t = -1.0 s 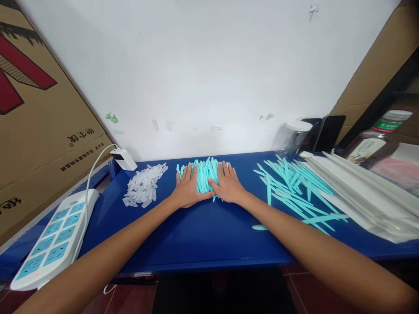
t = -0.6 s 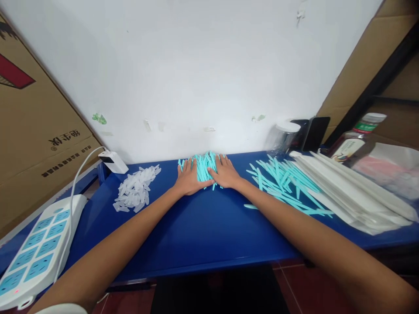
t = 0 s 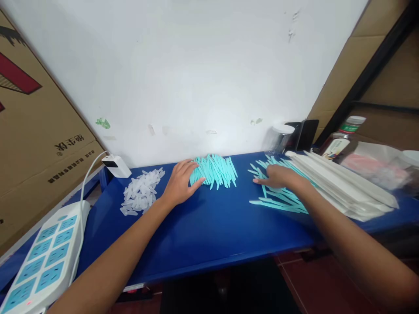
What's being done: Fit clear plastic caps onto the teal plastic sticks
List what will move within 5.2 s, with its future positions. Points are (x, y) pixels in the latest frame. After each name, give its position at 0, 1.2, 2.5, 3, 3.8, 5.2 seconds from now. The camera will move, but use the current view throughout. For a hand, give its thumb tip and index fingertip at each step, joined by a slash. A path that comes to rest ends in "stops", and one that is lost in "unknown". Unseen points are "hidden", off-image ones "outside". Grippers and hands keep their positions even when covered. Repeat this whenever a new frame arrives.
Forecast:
teal plastic stick: hidden (213, 179) (207, 165) (208, 174) (232, 162) hidden
teal plastic stick: hidden hidden (200, 170) (211, 183) (200, 175) (206, 189)
left hand: (204, 179)/(202, 167) (201, 178)/(200, 180) (189, 164)/(188, 169) (196, 173)/(197, 174) (184, 164)/(184, 166) (204, 178)/(206, 181)
right hand: (254, 178)/(268, 180) (210, 184)/(216, 190) (223, 166)/(234, 174) (214, 177)/(217, 185) (228, 154)/(232, 164) (212, 182)/(214, 189)

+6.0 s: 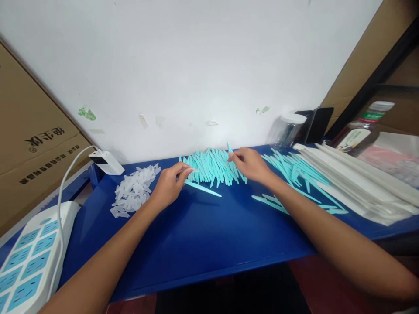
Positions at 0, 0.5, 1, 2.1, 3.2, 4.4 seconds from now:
teal plastic stick: (234, 160) (244, 170) (241, 168) hidden hidden hidden
few teal plastic sticks: (270, 202) (270, 202) (270, 202) hidden (273, 204) (207, 185)
left hand: (192, 170)/(192, 174) (194, 171)/(194, 173) (195, 171)/(195, 174) (189, 166)/(189, 169) (176, 170)/(171, 172) (202, 182)/(191, 195)
right hand: (229, 154)/(229, 164) (240, 165)/(254, 170) (245, 172)/(252, 174) (208, 195)/(224, 195) (273, 204)/(280, 204) (209, 186)/(225, 189)

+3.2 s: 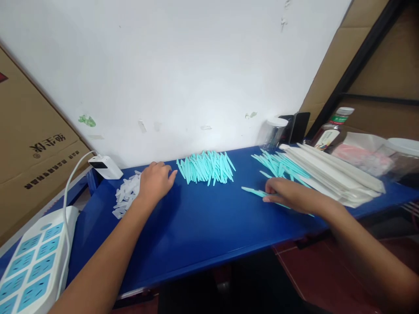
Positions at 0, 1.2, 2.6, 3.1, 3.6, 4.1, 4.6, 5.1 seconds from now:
few teal plastic sticks: (263, 194) (206, 179) (224, 165) (227, 172) (225, 162) (225, 159) (215, 175) (222, 158)
left hand: (175, 171)/(170, 174) (201, 180)/(191, 192) (185, 171)/(178, 180) (185, 171)/(179, 181) (185, 171)/(179, 181) (154, 168)/(146, 177) (153, 170)/(138, 182) (201, 200)/(194, 198)
right hand: (264, 197)/(270, 197) (208, 182)/(221, 185) (228, 162)/(225, 163) (224, 169)/(226, 168) (224, 155)/(234, 162) (226, 157)/(225, 159) (208, 177)/(218, 181) (220, 157)/(221, 162)

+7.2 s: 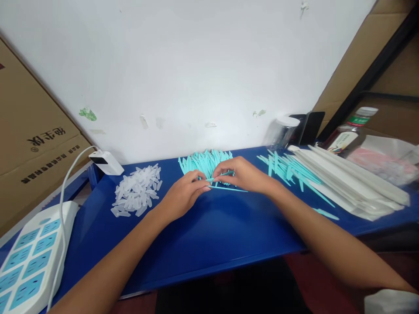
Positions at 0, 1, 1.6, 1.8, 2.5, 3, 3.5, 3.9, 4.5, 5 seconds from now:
few teal plastic sticks: (221, 181) (221, 173) (228, 163) (228, 164) (226, 163) (231, 168) (246, 171) (243, 176) (243, 179) (244, 171)
left hand: (208, 188)/(212, 190) (192, 177)/(190, 180) (182, 172)/(177, 178) (180, 171)/(175, 178) (181, 172)/(176, 178) stops
right hand: (215, 180)/(215, 181) (224, 176)/(230, 182) (227, 150)/(227, 153) (236, 150)/(239, 157) (225, 159)/(228, 159) (232, 151)/(237, 162) (238, 163)/(245, 166) (237, 161)/(241, 166) (239, 173)/(247, 177) (240, 167)/(249, 174)

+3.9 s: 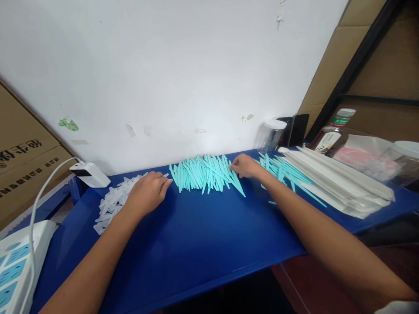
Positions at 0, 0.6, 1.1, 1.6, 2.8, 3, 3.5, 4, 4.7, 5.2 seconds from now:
few teal plastic sticks: (236, 181) (235, 183) (236, 175) (239, 179) (227, 165) (230, 169) hidden hidden hidden hidden
pair of teal plastic sticks: hidden hidden hidden hidden hidden hidden (273, 198) (219, 202) (211, 181) (211, 177)
left hand: (171, 180)/(166, 187) (171, 181)/(168, 188) (172, 182)/(169, 188) (173, 182)/(169, 189) (173, 183)/(169, 190) (155, 177)/(149, 185) (148, 177)/(141, 180) (209, 203)/(209, 197) (197, 191)/(197, 195) (197, 190)/(198, 191)
right hand: (229, 166)/(234, 171) (231, 178)/(240, 181) (232, 171)/(241, 178) (237, 176)/(246, 181) (225, 164)/(231, 168) (236, 155)/(243, 159) (280, 205)/(286, 206) (229, 205)/(235, 207) (209, 162)/(216, 170) (215, 158)/(216, 163)

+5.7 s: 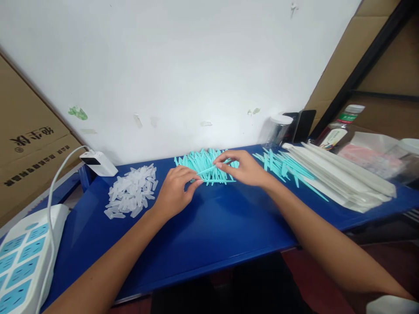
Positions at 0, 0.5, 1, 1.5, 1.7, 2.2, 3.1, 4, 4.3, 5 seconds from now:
pair of teal plastic sticks: (213, 174) (207, 177) (205, 179) (232, 162) (235, 160) hidden hidden hidden hidden hidden
bunch of teal plastic sticks: hidden hidden hidden (277, 162) (277, 162) (268, 156) (253, 145) (215, 187) (208, 178) (222, 156)
clear plastic cap: hidden hidden hidden hidden hidden hidden hidden (200, 179) (194, 170) (177, 165)
left hand: (202, 180)/(202, 182) (202, 183)/(203, 183) (200, 182)/(201, 182) (169, 165)/(167, 168) (162, 166)/(156, 168) (157, 170)/(150, 171) (183, 171)/(181, 173) (206, 182)/(200, 192) (197, 171)/(187, 186) (173, 159)/(169, 175)
right hand: (215, 165)/(215, 166) (210, 189)/(212, 186) (210, 183)/(211, 184) (231, 160)/(230, 161) (236, 156)/(236, 154) unknown

